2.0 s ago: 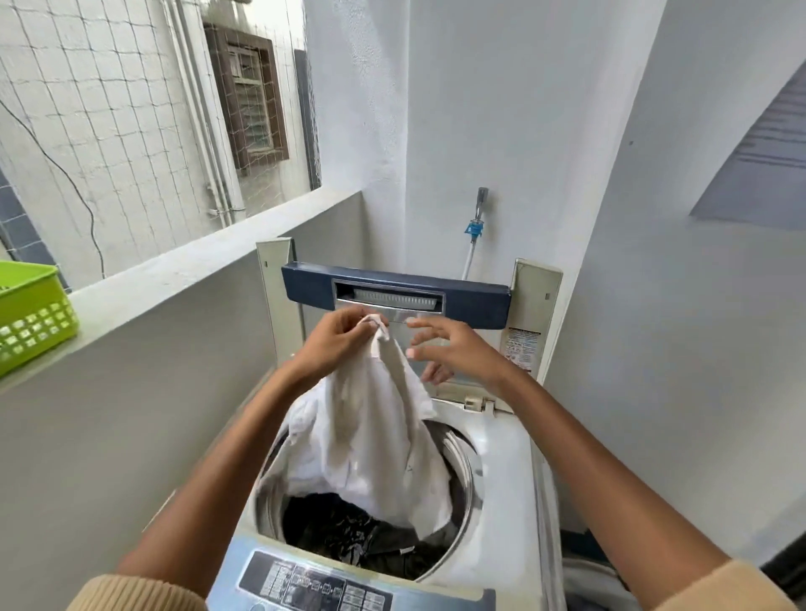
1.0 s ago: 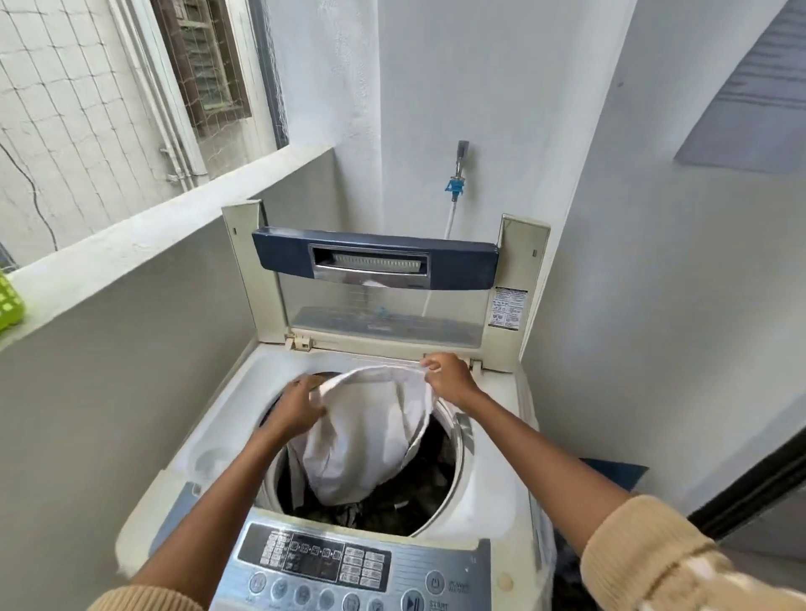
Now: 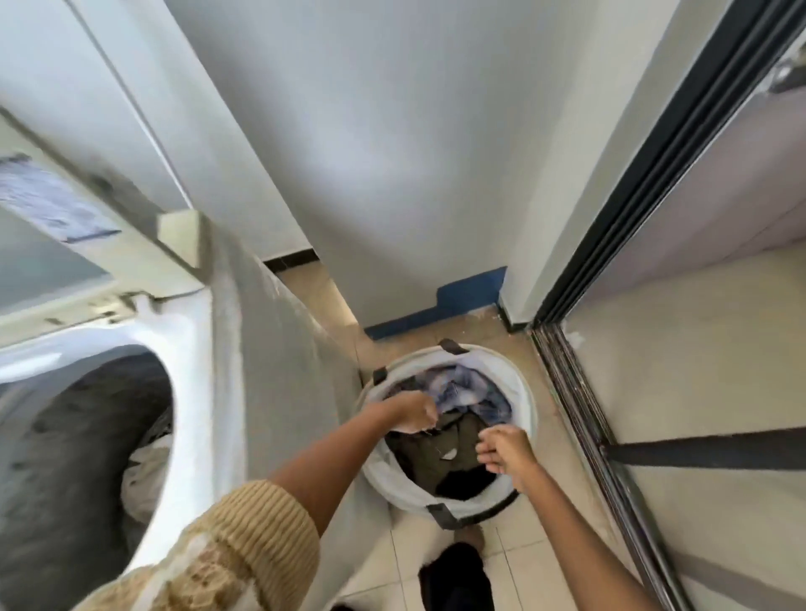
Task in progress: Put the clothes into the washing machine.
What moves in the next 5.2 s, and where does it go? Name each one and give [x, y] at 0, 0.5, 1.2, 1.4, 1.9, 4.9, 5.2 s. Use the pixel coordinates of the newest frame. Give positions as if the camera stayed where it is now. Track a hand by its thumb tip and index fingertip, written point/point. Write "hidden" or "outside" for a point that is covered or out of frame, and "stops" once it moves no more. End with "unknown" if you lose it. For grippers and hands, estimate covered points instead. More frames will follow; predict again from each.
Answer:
blue plaid shirt: [463, 391] [453, 391] [438, 423] [425, 421] [392, 380] outside outside
left hand: [428, 419]/[425, 427] [426, 412]/[435, 400] [443, 404]/[442, 400] [416, 385]/[414, 385] [270, 396]/[283, 282] outside outside
right hand: [487, 438]/[479, 440] [462, 429]/[458, 426] [440, 428]/[457, 389] [459, 396]/[449, 394] [398, 288]/[398, 307] outside outside

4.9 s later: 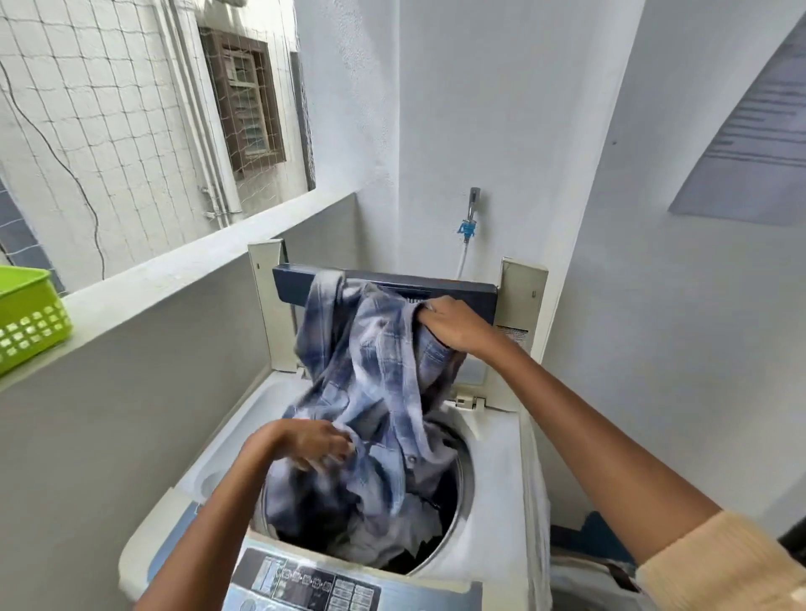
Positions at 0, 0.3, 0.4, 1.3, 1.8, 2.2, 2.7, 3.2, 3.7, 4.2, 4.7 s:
blue plaid shirt: [368, 397] [403, 450] [405, 446] [354, 392] [365, 422] [375, 499] [405, 524] stops
khaki brown shorts: outside outside outside outside outside outside outside outside outside outside [655, 497]
left hand: [352, 438]/[352, 447] [413, 456]/[395, 406] [396, 448]/[379, 413] [248, 286]/[258, 290] [269, 312]/[274, 327] [329, 442]/[327, 440] [507, 455]/[515, 458] outside outside [619, 577]/[606, 594] [680, 410]/[671, 418]
right hand: [415, 310]/[430, 332] [394, 337]/[401, 355] [396, 320]/[401, 340] [427, 275]/[430, 294] [443, 304]/[444, 322] [434, 459]/[428, 459] [547, 464]/[537, 463] outside outside outside [645, 492]/[667, 487]

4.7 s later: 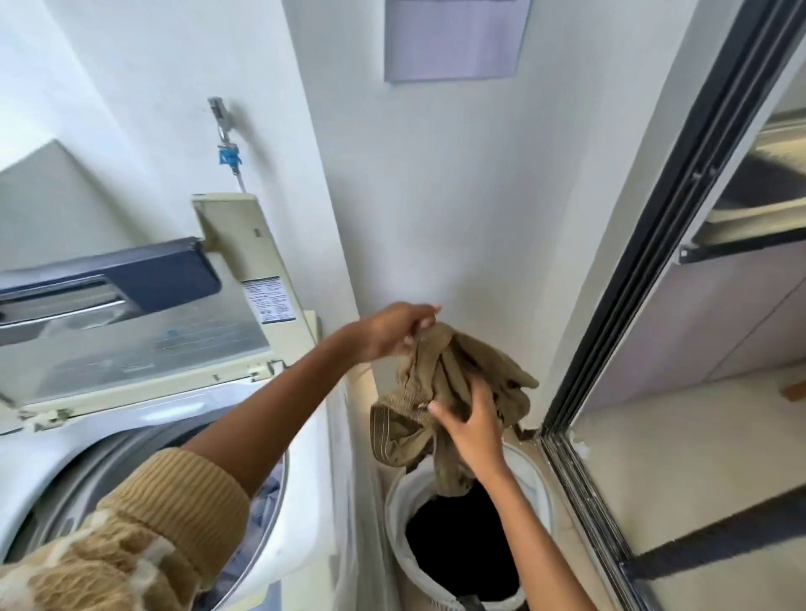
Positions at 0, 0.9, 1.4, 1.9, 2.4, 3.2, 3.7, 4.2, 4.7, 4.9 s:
khaki brown shorts: [443, 397] [238, 355] [133, 410] [99, 471] [176, 465] [222, 512] stops
black drawstring pants: [461, 544] [461, 544] [461, 544] [461, 544] [461, 544] [461, 544] [461, 544] [461, 544] [461, 544] [468, 516]
left hand: [438, 310]/[424, 325] [183, 428]/[202, 423] outside outside outside [131, 471]/[135, 454] [407, 418]/[415, 419] [457, 494]/[458, 506] [441, 542]/[444, 545] [434, 543]/[438, 547]
right hand: [428, 400]/[457, 379] [202, 235]/[213, 238] [84, 408]/[99, 288] [157, 331]/[137, 328] [197, 337]/[189, 343] [228, 434]/[223, 439] [442, 415]/[432, 416] [523, 513]/[518, 512] [480, 546]/[505, 550] [473, 548]/[480, 553]

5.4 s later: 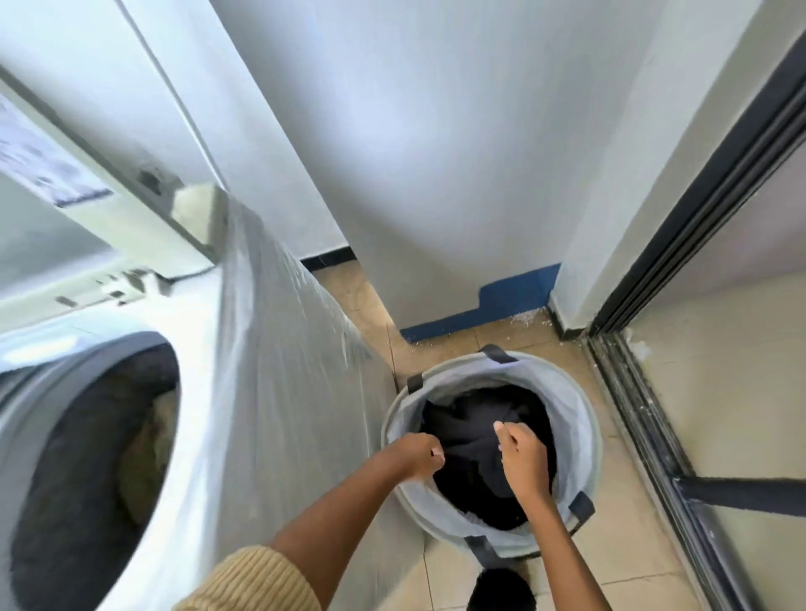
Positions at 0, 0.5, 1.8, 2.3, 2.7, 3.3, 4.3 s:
black drawstring pants: [481, 447] [477, 539] hidden outside outside outside outside
left hand: [434, 459]/[440, 469] [463, 436]/[458, 395] unknown
right hand: [498, 423]/[498, 447] [457, 315]/[438, 344] unknown

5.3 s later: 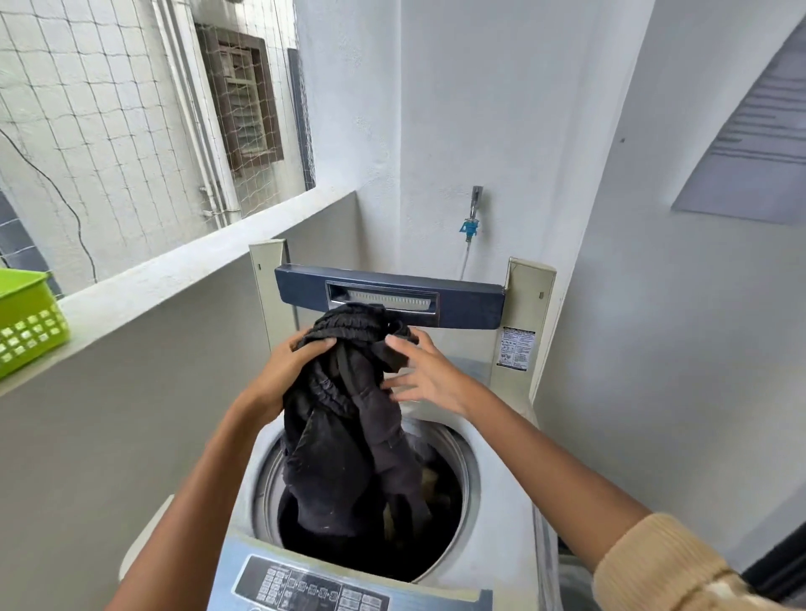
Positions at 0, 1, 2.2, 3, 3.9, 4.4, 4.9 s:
black drawstring pants: [350, 416] [364, 432] [377, 459] [371, 461] [373, 498] stops
left hand: [335, 341]/[342, 334] [246, 347]/[247, 336] [264, 403]/[263, 409] [335, 402]/[337, 391] [580, 474]/[592, 480] outside outside
right hand: [384, 342]/[396, 331] [462, 321]/[451, 308] [477, 383]/[471, 380] [417, 388]/[408, 365] [640, 510]/[629, 502] outside outside

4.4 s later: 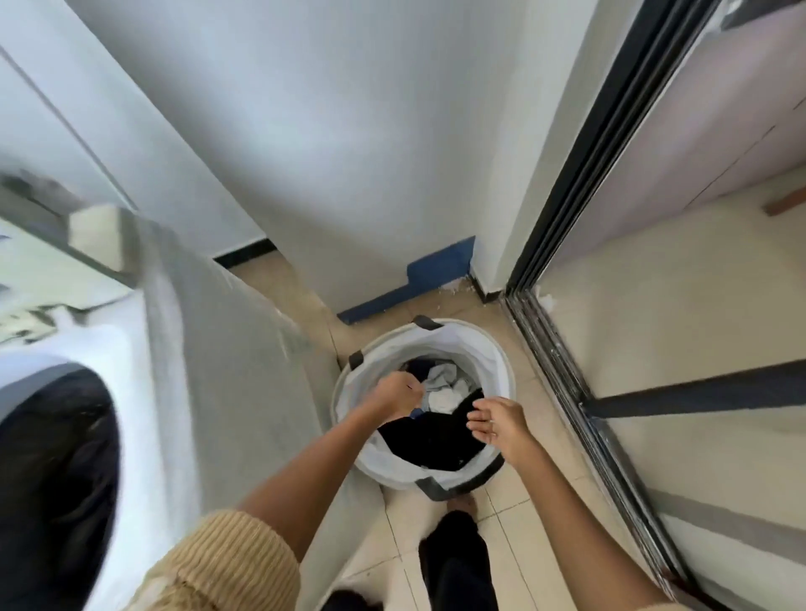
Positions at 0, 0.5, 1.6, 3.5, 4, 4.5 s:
white T-shirt: [445, 401] [438, 399] [361, 421] outside outside outside
left hand: [412, 393]/[417, 399] [423, 420]/[429, 423] [366, 380]/[376, 362] unknown
right hand: [478, 405]/[473, 409] [444, 397]/[445, 394] [348, 397]/[330, 391] outside outside outside

